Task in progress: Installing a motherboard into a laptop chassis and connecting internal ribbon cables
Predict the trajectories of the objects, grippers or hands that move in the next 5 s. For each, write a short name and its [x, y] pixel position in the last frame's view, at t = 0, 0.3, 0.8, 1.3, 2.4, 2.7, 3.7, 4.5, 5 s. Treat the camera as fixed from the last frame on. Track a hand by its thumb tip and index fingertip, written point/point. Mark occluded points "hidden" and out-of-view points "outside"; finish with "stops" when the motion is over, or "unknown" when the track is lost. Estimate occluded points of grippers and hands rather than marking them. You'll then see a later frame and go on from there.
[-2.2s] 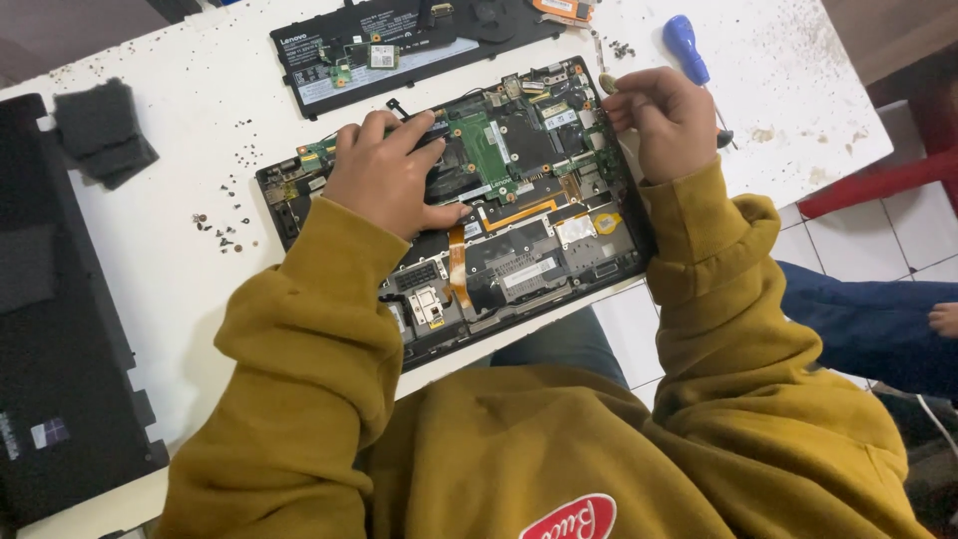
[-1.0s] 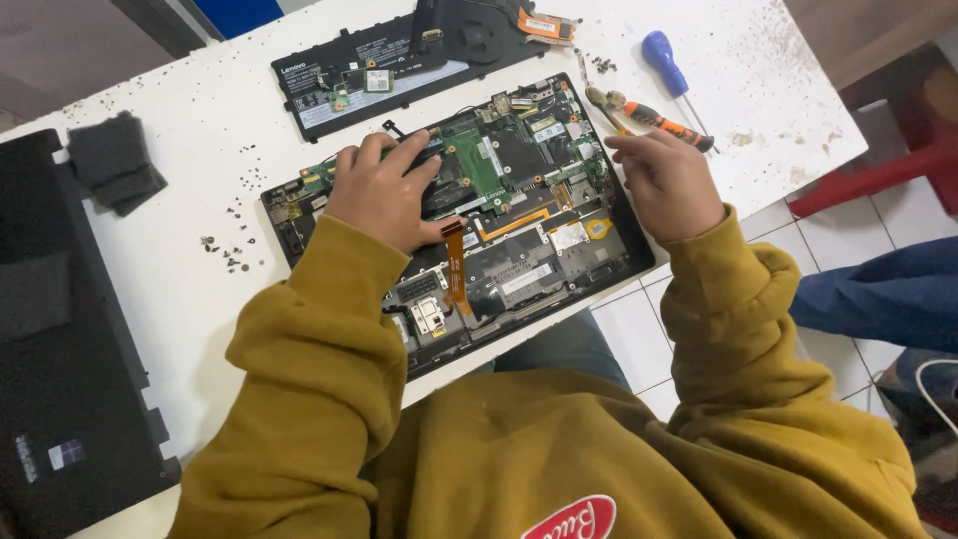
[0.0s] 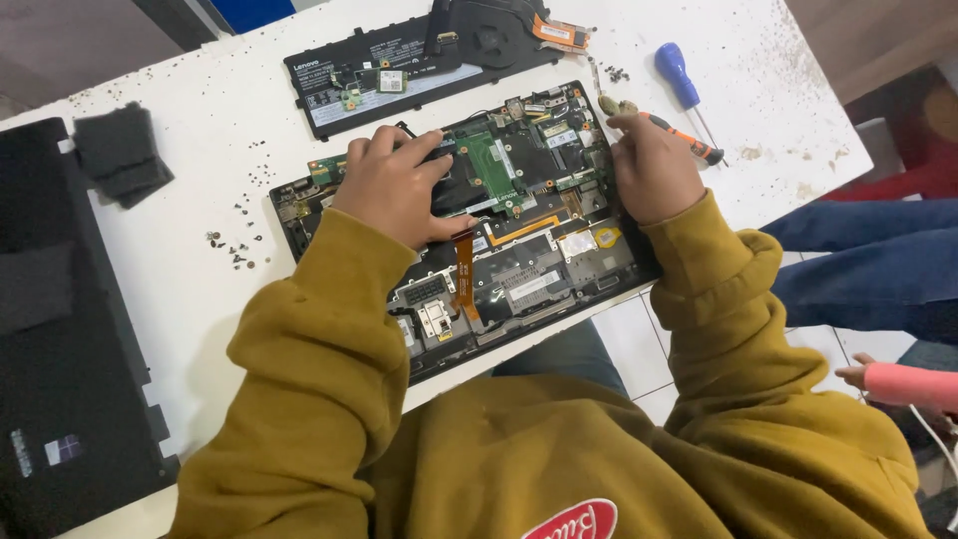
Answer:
left hand: [472, 219]/[446, 167] [470, 219]/[445, 166] [470, 220]/[447, 168] [473, 218]/[449, 166] [470, 228]/[451, 165] [471, 227]/[452, 164] [470, 224]/[452, 159] [453, 224]/[450, 161] [464, 221]/[449, 167]
right hand: [621, 145]/[610, 124] [628, 141]/[617, 128] [621, 138]/[592, 112] [619, 137]/[590, 112] [627, 137]/[596, 107] [636, 146]/[578, 96] [626, 132]/[593, 97] [627, 136]/[602, 108] [643, 180]/[626, 161]

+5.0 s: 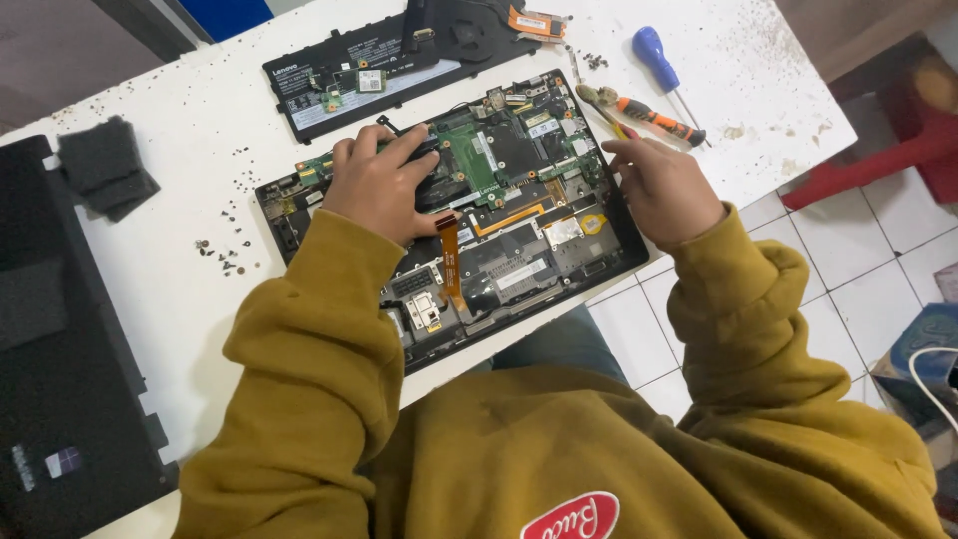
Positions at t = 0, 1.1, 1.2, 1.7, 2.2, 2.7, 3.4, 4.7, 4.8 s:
left hand: [449, 216]/[432, 163] [438, 223]/[438, 168] [437, 224]/[437, 168] [438, 223]/[438, 169] [432, 225]/[437, 170] [428, 225]/[437, 170] [430, 222]/[436, 169] [468, 228]/[495, 207] [476, 229]/[494, 205]

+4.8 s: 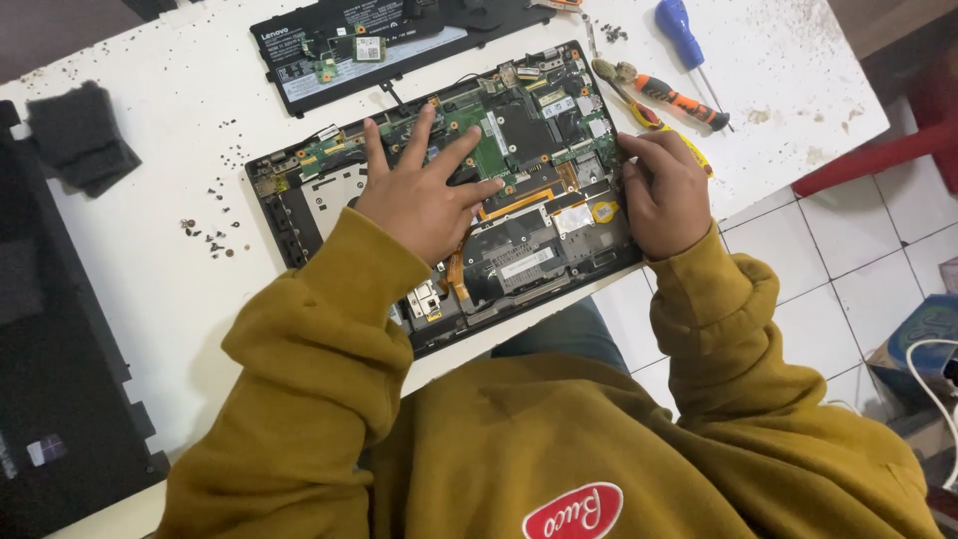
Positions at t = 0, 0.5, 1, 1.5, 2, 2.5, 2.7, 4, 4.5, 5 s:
short black cable with connector: [392, 91] [392, 91] [392, 91] [392, 91] [392, 91] [392, 91] [392, 91] [389, 99] [410, 83] [423, 74]
left hand: [480, 214]/[500, 188] [447, 197]/[497, 179] [449, 197]/[499, 175] [481, 201]/[500, 171] [465, 189]/[500, 168] [474, 184]/[481, 147] [442, 159]/[448, 137] [439, 207]/[392, 144] [440, 213]/[401, 169] [440, 214]/[396, 186]
right hand: [632, 166]/[620, 137] [634, 165]/[621, 139] [632, 167]/[619, 140] [631, 169]/[619, 139] [634, 166]/[619, 138] [504, 176]/[489, 141] [497, 179]/[483, 145] [395, 82]/[387, 87] [408, 48]/[412, 45] [416, 41]/[412, 41]

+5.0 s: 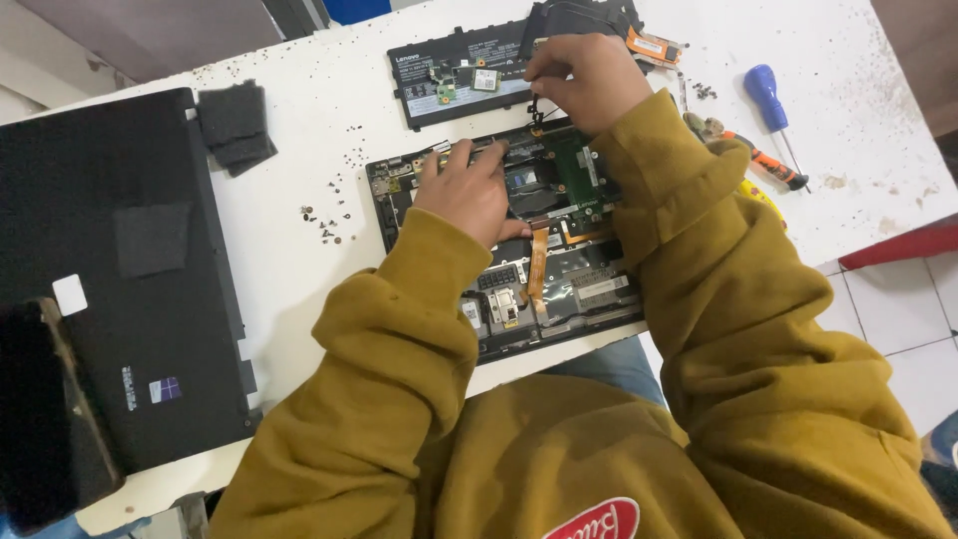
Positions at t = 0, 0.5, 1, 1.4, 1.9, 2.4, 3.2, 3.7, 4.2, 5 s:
left hand: [530, 234]/[490, 204] [532, 235]/[498, 175] [527, 231]/[547, 191] [525, 217]/[554, 188] [530, 220]/[537, 152] [532, 220]/[510, 151] [535, 222]/[537, 160] [544, 217]/[545, 155] [544, 221]/[536, 166] [545, 221]/[537, 167]
right hand: [536, 81]/[532, 80] [599, 107]/[589, 87] [615, 212]/[606, 198] [627, 210]/[619, 200] [631, 218]/[617, 211] [622, 225]/[617, 220] [672, 173]/[669, 147] [660, 155]/[657, 143] [585, 116]/[587, 123] [568, 115]/[576, 127]

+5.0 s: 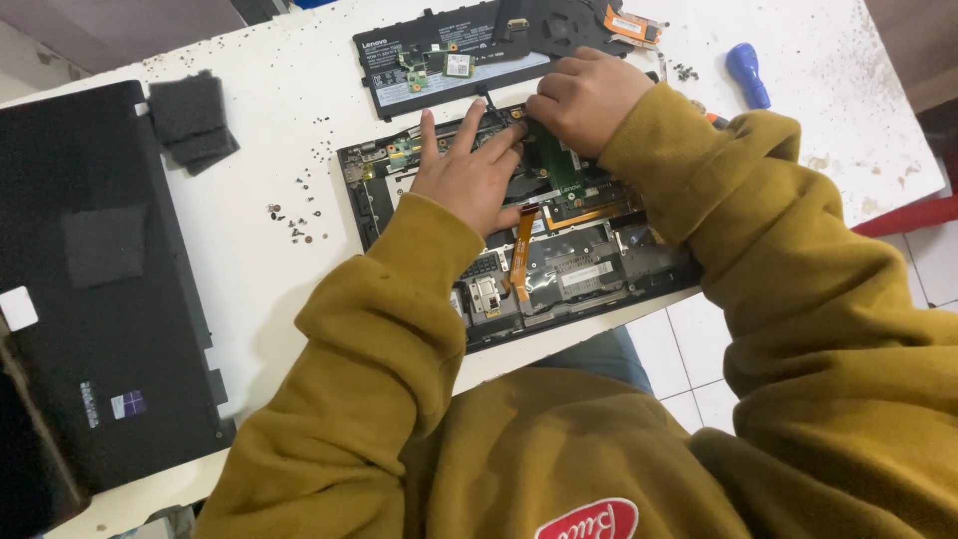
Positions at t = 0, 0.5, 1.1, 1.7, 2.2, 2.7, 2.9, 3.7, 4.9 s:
left hand: [523, 211]/[514, 156] [522, 214]/[519, 149] [524, 208]/[519, 145] [531, 213]/[520, 146] [495, 191]/[548, 138] [557, 199]/[549, 136] [555, 202]/[547, 137] [524, 184]/[548, 139] [487, 183]/[553, 140]
right hand: [544, 100]/[553, 112] [542, 102]/[550, 111] [540, 103]/[530, 107] [613, 74]/[601, 75] [611, 137]/[569, 116] [619, 91]/[604, 71] [586, 90]/[585, 83] [589, 86]/[582, 89] [635, 49]/[628, 55]

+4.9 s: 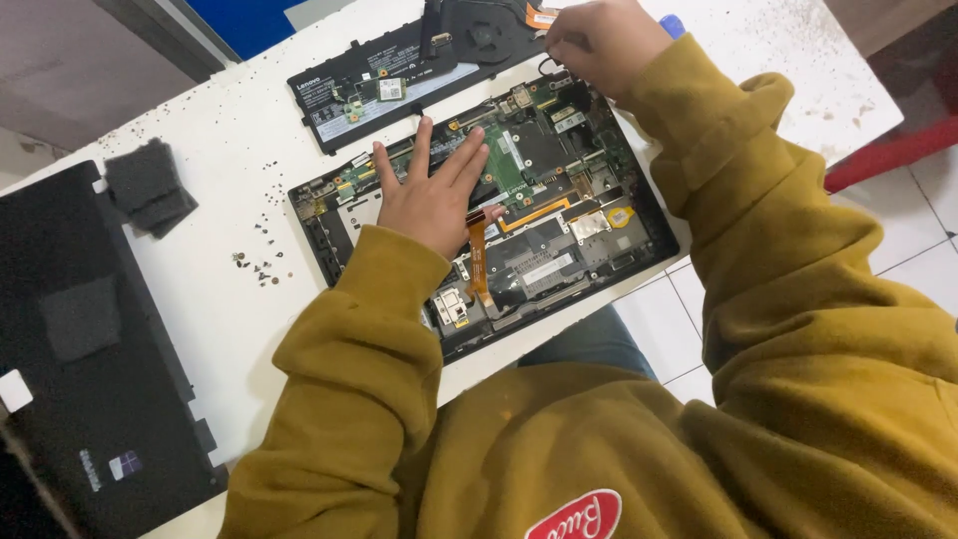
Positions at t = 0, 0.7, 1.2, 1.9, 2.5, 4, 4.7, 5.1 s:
left hand: [431, 198]/[488, 145] [494, 201]/[487, 144] [507, 203]/[491, 141] [510, 205]/[492, 145] [503, 204]/[473, 143] [495, 209]/[465, 148] [497, 211]/[467, 148] [500, 208]/[481, 146]
right hand: [556, 42]/[553, 49] [580, 111]/[538, 102] [587, 108]/[535, 98] [559, 87]/[535, 85] [553, 89]/[541, 84] [543, 73]/[528, 83] [558, 47]/[530, 46] [521, 39]/[530, 40]

